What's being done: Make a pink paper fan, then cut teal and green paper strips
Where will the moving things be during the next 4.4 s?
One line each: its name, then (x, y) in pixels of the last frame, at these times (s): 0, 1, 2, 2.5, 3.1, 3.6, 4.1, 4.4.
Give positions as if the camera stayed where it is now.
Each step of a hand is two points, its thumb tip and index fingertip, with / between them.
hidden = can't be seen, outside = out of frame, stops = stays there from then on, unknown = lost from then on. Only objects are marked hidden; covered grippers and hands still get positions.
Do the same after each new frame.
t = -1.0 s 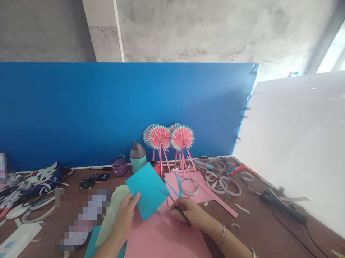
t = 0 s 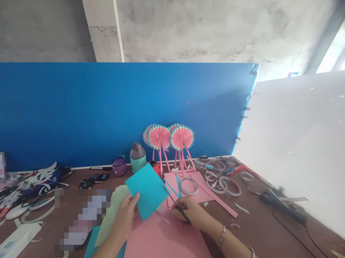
teal paper sheet: (147, 191) (148, 192) (154, 196) (154, 195) (153, 195) (156, 198) (158, 201) (159, 202)
left hand: (142, 192)/(146, 196) (143, 192)/(149, 192) (147, 195)/(152, 192) (146, 195)/(152, 192) (147, 195)/(152, 195) (149, 197)/(156, 194) (152, 198)/(158, 196) (152, 199)/(158, 196)

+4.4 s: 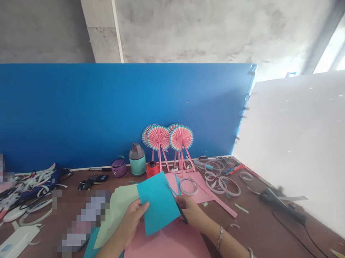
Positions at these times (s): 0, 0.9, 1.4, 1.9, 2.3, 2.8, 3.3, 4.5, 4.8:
teal paper sheet: (158, 203) (159, 203) (160, 206) (161, 208) (164, 211) (164, 211) (164, 211) (141, 188) (138, 188)
left hand: (152, 200)/(158, 197) (151, 200)/(157, 196) (153, 201)/(160, 200) (157, 204)/(163, 203) (159, 205)/(164, 205) (159, 205)/(165, 207) (159, 204)/(166, 205) (137, 192)/(136, 202) (134, 190)/(137, 197)
right hand: (176, 212)/(173, 209) (177, 212)/(174, 209) (175, 211)/(173, 209) (176, 209)/(174, 207) (177, 209)/(174, 207) (176, 208)/(174, 206) (176, 208)/(174, 206) (169, 218)/(171, 216) (169, 216)/(171, 215)

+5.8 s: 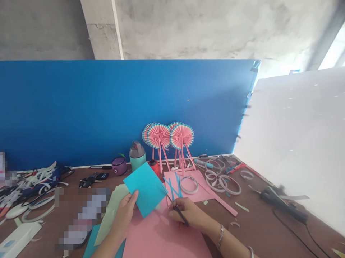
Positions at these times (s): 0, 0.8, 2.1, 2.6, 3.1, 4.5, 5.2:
teal paper sheet: (145, 189) (145, 190) (145, 189) (145, 190) (148, 191) (152, 194) (152, 194)
left hand: (140, 190)/(136, 203) (140, 189)/(135, 204) (139, 190)/(132, 205) (140, 191)/(134, 204) (143, 191)/(141, 204) (146, 193)/(141, 206) (146, 194)/(144, 207)

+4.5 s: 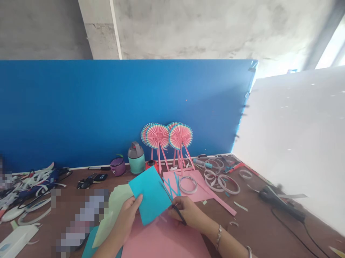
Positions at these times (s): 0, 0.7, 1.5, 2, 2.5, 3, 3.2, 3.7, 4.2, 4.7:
teal paper sheet: (150, 195) (151, 195) (152, 197) (152, 197) (154, 199) (154, 199) (155, 200) (156, 202) (158, 203) (158, 205)
left hand: (144, 194)/(140, 207) (145, 195)/(142, 208) (147, 195)/(152, 204) (148, 195)/(153, 203) (149, 196)/(154, 203) (150, 197)/(150, 210) (151, 198)/(150, 210) (152, 198)/(149, 212) (153, 199)/(149, 213) (155, 200)/(151, 213)

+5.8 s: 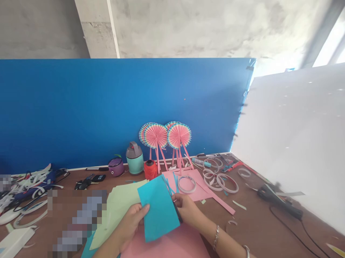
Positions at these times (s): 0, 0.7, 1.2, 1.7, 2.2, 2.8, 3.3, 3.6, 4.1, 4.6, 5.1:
teal paper sheet: (158, 208) (159, 209) (160, 210) (149, 196) (139, 190) (141, 191) stops
black-handled scissors: (172, 198) (173, 197) (173, 196) (173, 200) (169, 205) stops
left hand: (155, 203)/(152, 216) (156, 203)/(156, 217) (156, 204)/(153, 218) (145, 195)/(147, 203) (136, 190)/(140, 194) (138, 191)/(143, 194) (139, 191)/(142, 196) (139, 191)/(141, 197) (139, 191)/(141, 197) (139, 191)/(141, 199) (140, 192)/(140, 200)
right hand: (170, 209)/(170, 207) (170, 209)/(170, 206) (171, 209)/(171, 206) (167, 209)/(168, 204) (165, 221)/(166, 213) (166, 219)/(165, 215) (166, 220)/(166, 215) (166, 219)/(165, 215) (166, 220)/(166, 215) (167, 218)/(166, 217) (168, 218)/(170, 219)

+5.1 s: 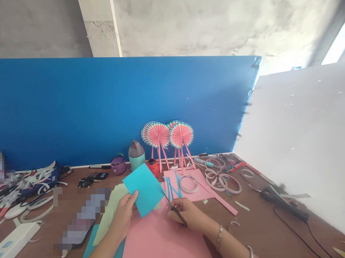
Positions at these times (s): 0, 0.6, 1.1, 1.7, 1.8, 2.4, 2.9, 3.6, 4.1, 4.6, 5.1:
teal paper sheet: (144, 190) (144, 190) (144, 190) (147, 192) (147, 192) (148, 192) (148, 192) (154, 198) stops
left hand: (142, 190)/(143, 198) (141, 190)/(144, 195) (142, 190)/(142, 198) (145, 193)/(147, 201) (145, 193)/(147, 201) (145, 193)/(148, 200) (145, 193)/(146, 201) (151, 196)/(153, 206) (152, 196)/(158, 197) stops
right hand: (169, 217)/(172, 218) (170, 216)/(173, 218) (170, 216)/(173, 216) (171, 215)/(170, 215) (171, 215)/(170, 214) (171, 215)/(171, 213) (171, 214)/(173, 214) (172, 216)/(170, 210) stops

